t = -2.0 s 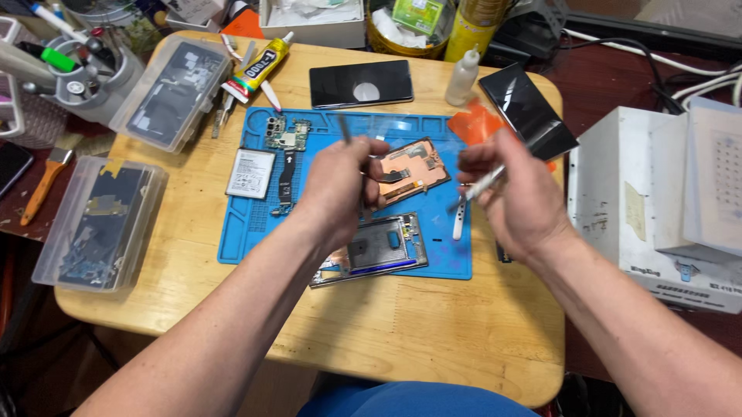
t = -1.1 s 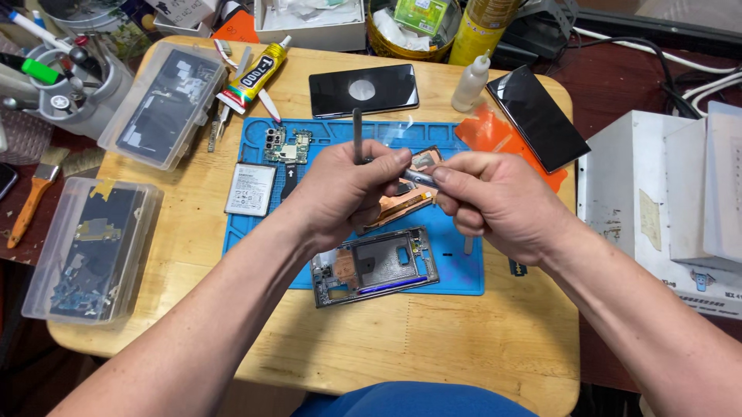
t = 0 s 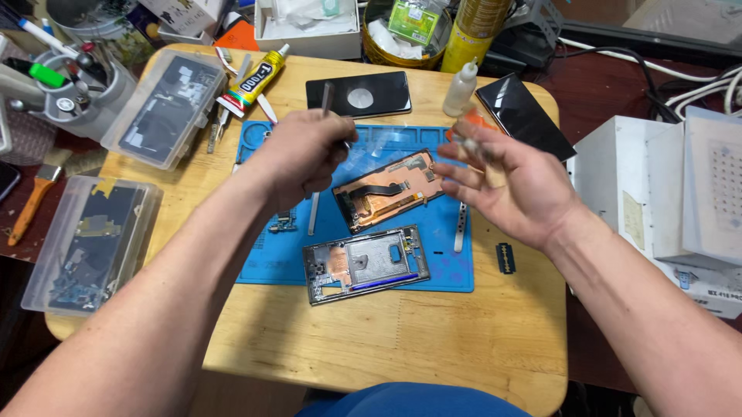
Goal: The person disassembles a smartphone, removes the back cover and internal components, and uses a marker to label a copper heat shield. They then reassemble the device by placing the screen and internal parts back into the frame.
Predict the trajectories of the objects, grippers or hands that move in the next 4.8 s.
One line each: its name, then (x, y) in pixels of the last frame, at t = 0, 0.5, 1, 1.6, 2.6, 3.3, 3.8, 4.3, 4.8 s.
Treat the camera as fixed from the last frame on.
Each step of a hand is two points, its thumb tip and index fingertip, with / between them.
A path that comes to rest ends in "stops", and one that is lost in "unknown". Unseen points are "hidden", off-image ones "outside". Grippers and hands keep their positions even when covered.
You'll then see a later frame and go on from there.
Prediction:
black and silver marker pen: (466, 148) (442, 161) (446, 166) (453, 165) (467, 159) (469, 161) (492, 152) (458, 158) (459, 163)
left hand: (346, 133)/(342, 142) (391, 206)/(384, 186) (392, 204)/(387, 199) (392, 203)/(388, 196) (395, 204)/(387, 200) (392, 204)/(387, 197) (390, 174)/(380, 162) (399, 189)/(392, 172) (400, 188)/(395, 182)
right hand: (488, 144)/(461, 129) (419, 162)/(415, 162) (423, 167)/(422, 162) (426, 165)/(426, 164) (444, 158)/(438, 158) (445, 160)/(439, 162) (463, 156)/(464, 153) (442, 159)/(439, 158) (442, 165)/(440, 162)

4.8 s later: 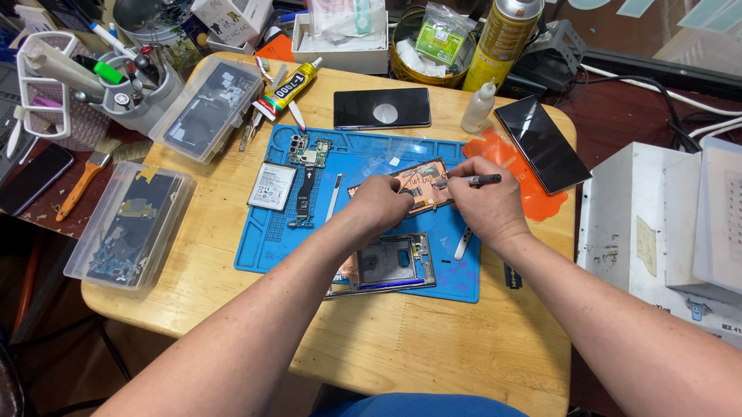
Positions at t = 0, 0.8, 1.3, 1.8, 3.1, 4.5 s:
black and silver marker pen: (470, 181) (559, 185) (564, 187) (427, 148) (425, 145) (432, 160)
flat metal pry tool: hidden (441, 155) (466, 144) (365, 113) (350, 111) (346, 115)
left hand: (410, 201)/(406, 194) (473, 152)/(469, 180) (500, 144)/(494, 172) (399, 112)/(396, 143) (395, 129)/(397, 131) (387, 121)/(380, 147)
right hand: (452, 181)/(452, 179) (537, 173)/(526, 178) (541, 178)/(532, 179) (453, 125)/(424, 137) (460, 118)/(444, 151) (470, 151)/(458, 144)

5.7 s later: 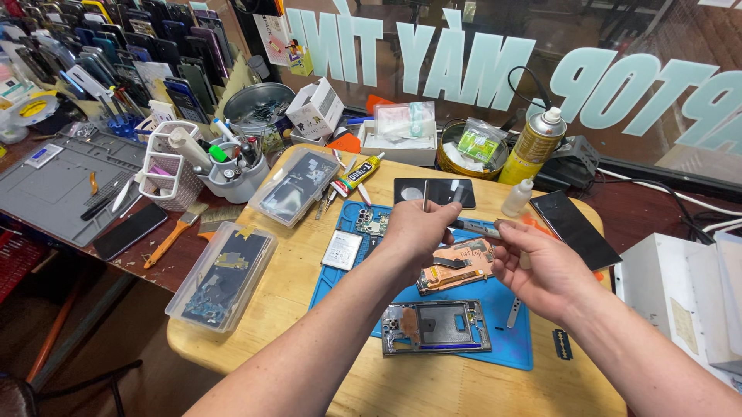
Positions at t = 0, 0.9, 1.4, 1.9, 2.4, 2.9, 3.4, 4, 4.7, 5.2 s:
black and silver marker pen: (480, 229) (480, 233) (446, 253) (446, 252) (435, 250) (422, 254) (398, 265) (399, 265) (430, 265) (431, 265)
flat metal pry tool: (425, 197) (417, 205) (407, 205) (411, 200) (406, 201) (395, 202) (384, 212) (384, 210) (413, 208) (412, 210)
left hand: (458, 205)/(448, 223) (452, 216)/(442, 225) (430, 207)/(430, 228) (436, 204)/(431, 224) (435, 210)/(427, 225) (421, 216)/(416, 227) (400, 227)/(397, 239) (400, 228)/(398, 239) (435, 228)/(430, 239) (434, 229)/(430, 240)
right hand: (507, 224)/(497, 229) (499, 227)/(494, 231) (456, 255)/(451, 253) (451, 255)/(442, 255) (439, 259)/(431, 258) (421, 262)/(420, 259) (394, 253)/(386, 266) (393, 255)/(386, 271) (422, 253)/(413, 272) (426, 253)/(415, 271)

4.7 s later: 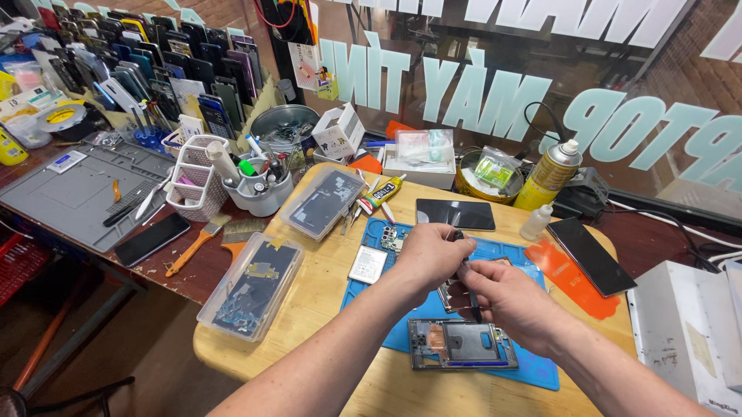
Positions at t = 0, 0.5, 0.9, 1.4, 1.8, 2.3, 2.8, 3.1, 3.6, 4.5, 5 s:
black and silver marker pen: (467, 278) (468, 278) (468, 278) (469, 277) (473, 277) (494, 281) (492, 280) (463, 264) (437, 255) stops
flat metal pry tool: (452, 224) (450, 225) (450, 226) (455, 223) (457, 224) (463, 227) (447, 223) (427, 213) (398, 203) stops
left hand: (474, 243)/(467, 254) (473, 245)/(467, 255) (473, 244)/(469, 253) (474, 244)/(468, 254) (477, 242)/(472, 253) (493, 240)/(482, 255) (473, 235)/(464, 245) (457, 226)/(445, 234) (425, 214)/(417, 224) (424, 226)/(425, 219) (420, 226)/(420, 219)
right hand: (461, 267)/(450, 285) (463, 267)/(451, 284) (464, 266)/(451, 284) (463, 265)/(452, 283) (467, 265)/(456, 283) (489, 269)/(480, 287) (485, 261)/(477, 273) (461, 243)/(447, 267) (428, 231)/(415, 252) (442, 241)/(433, 250) (435, 240)/(425, 250)

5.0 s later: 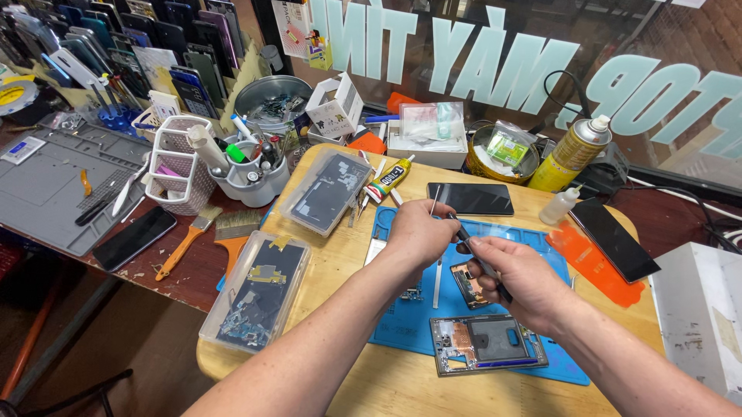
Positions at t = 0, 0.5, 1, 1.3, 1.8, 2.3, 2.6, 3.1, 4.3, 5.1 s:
black and silver marker pen: (480, 258) (481, 264) (479, 267) (482, 275) (496, 273) (502, 250) (508, 238) (504, 239) (463, 278) (406, 285)
flat metal pry tool: (435, 202) (434, 201) (436, 206) (432, 212) (438, 223) (465, 269) (473, 259) (472, 264) (429, 268) (398, 276)
left hand: (457, 226)/(453, 217) (463, 223)/(450, 225) (462, 224)/(456, 226) (469, 229)/(448, 240) (444, 228)/(449, 240) (468, 265)/(475, 270) (468, 270)/(472, 275) (472, 282)/(471, 282) (442, 261)/(439, 260) (415, 264)/(406, 266)
right hand: (474, 243)/(462, 253) (474, 243)/(467, 256) (476, 244)/(468, 266) (480, 249)/(470, 269) (498, 252)/(475, 263) (488, 252)/(486, 269) (494, 240)/(496, 254) (491, 237)/(486, 251) (459, 265)/(453, 263) (400, 277)/(405, 268)

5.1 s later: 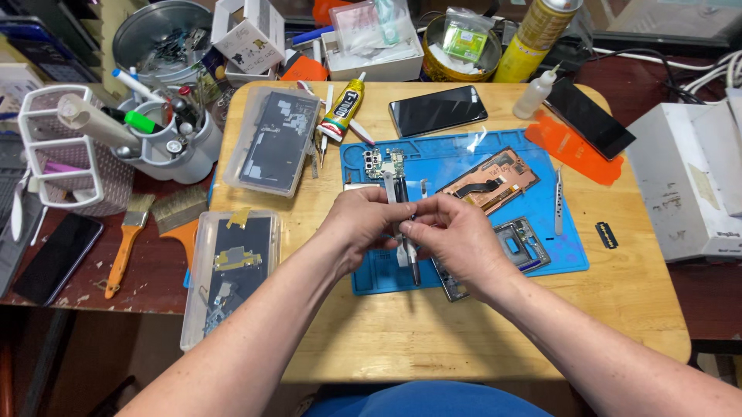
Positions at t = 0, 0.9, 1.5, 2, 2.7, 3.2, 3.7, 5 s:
black and silver marker pen: (408, 229) (342, 226) stops
flat metal pry tool: (397, 222) (370, 223) (355, 223) stops
phone screen with copper backing: (488, 185) (488, 185) (526, 181) (557, 175) (511, 183) (502, 182) (508, 176) (527, 169)
left hand: (414, 205)/(404, 209) (439, 188)/(420, 170) (522, 206)/(510, 168) (587, 196)/(519, 151) (496, 182)/(506, 171) (483, 180)/(495, 170) (491, 174)/(501, 162) (519, 187)/(482, 161)
right hand: (403, 225)/(403, 213) (581, 201)/(569, 201) (614, 205)/(599, 207) (582, 190)/(564, 185) (563, 166)/(558, 156) (599, 137)/(586, 157) (594, 145)/(575, 171) (554, 176)/(535, 176)

